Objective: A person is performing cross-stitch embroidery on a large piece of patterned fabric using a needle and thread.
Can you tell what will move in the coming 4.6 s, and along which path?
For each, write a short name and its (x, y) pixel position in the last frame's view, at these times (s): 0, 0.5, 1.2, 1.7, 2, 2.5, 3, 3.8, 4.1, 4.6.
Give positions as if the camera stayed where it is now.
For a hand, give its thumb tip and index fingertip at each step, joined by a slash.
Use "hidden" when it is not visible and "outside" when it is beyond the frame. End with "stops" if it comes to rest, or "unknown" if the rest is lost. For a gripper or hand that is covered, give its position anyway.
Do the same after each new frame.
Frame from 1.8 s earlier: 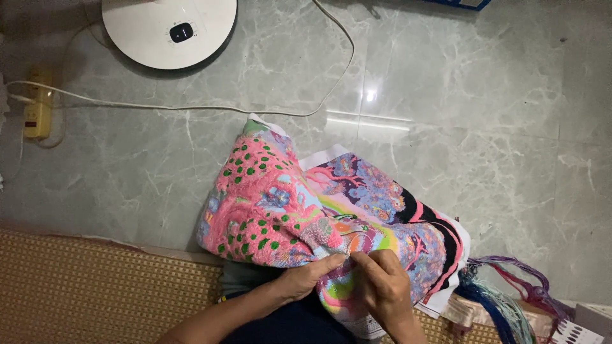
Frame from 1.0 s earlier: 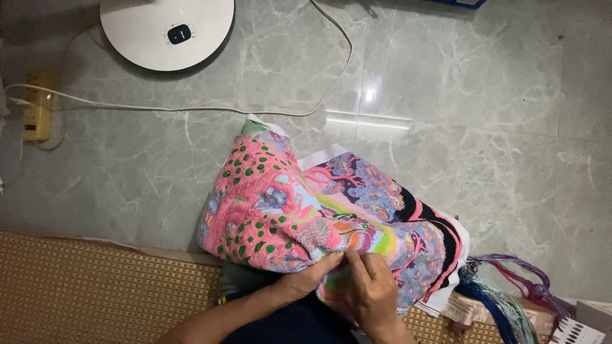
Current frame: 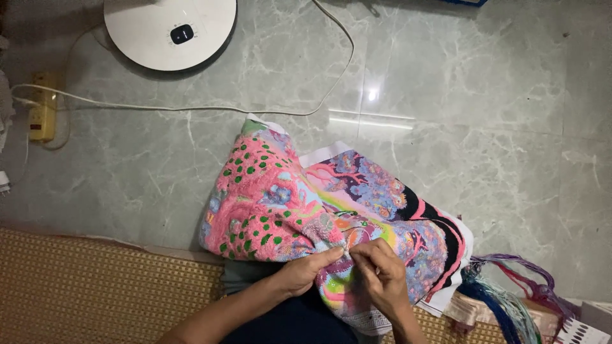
embroidery needle with white thread: (347, 250) (348, 251) (349, 251) (349, 252) (349, 252) (350, 252) (348, 255) (358, 257) (355, 261) (356, 265)
left hand: (337, 253)/(353, 254) (338, 256)/(351, 257) (339, 256)/(350, 256) (339, 255)/(349, 243) (340, 256)/(349, 245) (339, 257)/(351, 253) (339, 259)/(351, 261) (346, 268)/(359, 263) (346, 268)/(358, 266) (346, 268)/(358, 268)
right hand: (355, 260)/(350, 251) (356, 263)/(351, 253) (356, 262)/(353, 255) (355, 264)/(353, 254) (356, 265)/(353, 256) (355, 264)/(354, 255) (355, 263)/(352, 254) (361, 261)/(364, 251) (359, 271)/(356, 254) (360, 275)/(358, 254)

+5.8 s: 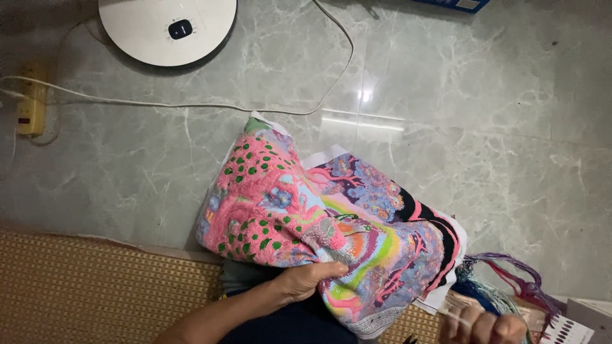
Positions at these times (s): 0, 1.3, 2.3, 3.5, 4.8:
embroidery needle with white thread: (447, 312) (350, 260) (351, 262) (351, 253) (350, 255)
left hand: (342, 272)/(355, 265) (340, 268)/(350, 268) (339, 271)/(351, 273) (339, 256)/(349, 248) (340, 261)/(351, 260)
right hand: (506, 335)/(497, 335) (357, 270)/(355, 255) (357, 269)/(356, 258) (359, 264)/(354, 253) (357, 264)/(354, 254)

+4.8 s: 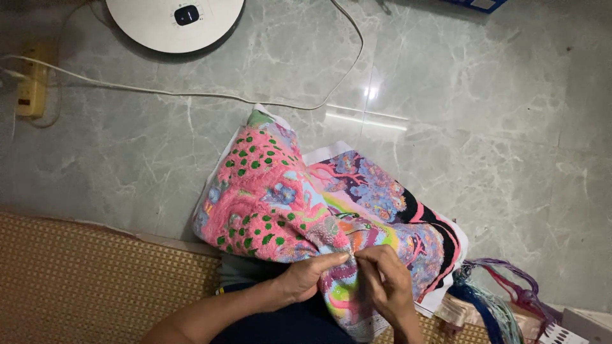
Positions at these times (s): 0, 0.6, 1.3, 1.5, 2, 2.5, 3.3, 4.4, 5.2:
embroidery needle with white thread: (353, 255) (343, 255) (452, 232) (400, 255) (353, 249) (350, 252) (350, 255) (357, 258) (342, 268)
left hand: (342, 260)/(352, 260) (346, 265)/(354, 257) (344, 267)/(355, 262) (342, 263)/(354, 260) (340, 257)/(353, 256) (340, 257)/(353, 253) (338, 258)/(352, 259) (342, 268)/(354, 266) (340, 266)/(348, 272)
right hand: (360, 264)/(357, 254) (344, 270)/(344, 248) (506, 244)/(500, 240) (422, 254)/(421, 248) (359, 267)/(357, 250) (358, 266)/(354, 250) (356, 263)/(354, 252) (361, 260)/(359, 257) (336, 270)/(343, 277)

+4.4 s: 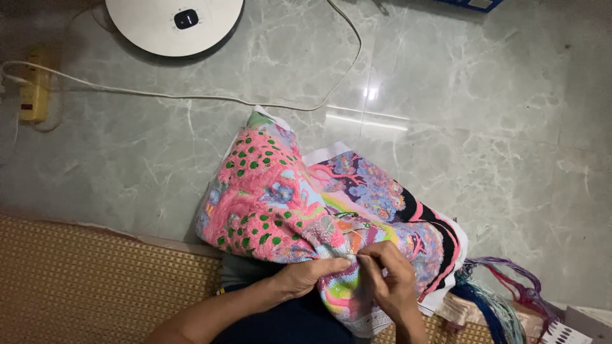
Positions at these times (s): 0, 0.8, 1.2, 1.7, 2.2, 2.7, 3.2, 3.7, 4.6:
embroidery needle with white thread: (356, 256) (340, 266) (347, 317) (361, 262) (351, 257) (350, 257) (350, 258) (348, 257) (355, 260)
right hand: (360, 258)/(358, 255) (334, 268)/(341, 275) (356, 325)/(358, 331) (364, 270)/(365, 262) (356, 266)/(357, 254) (355, 268)/(356, 254) (355, 268)/(354, 253) (354, 268)/(353, 251) (361, 269)/(362, 255)

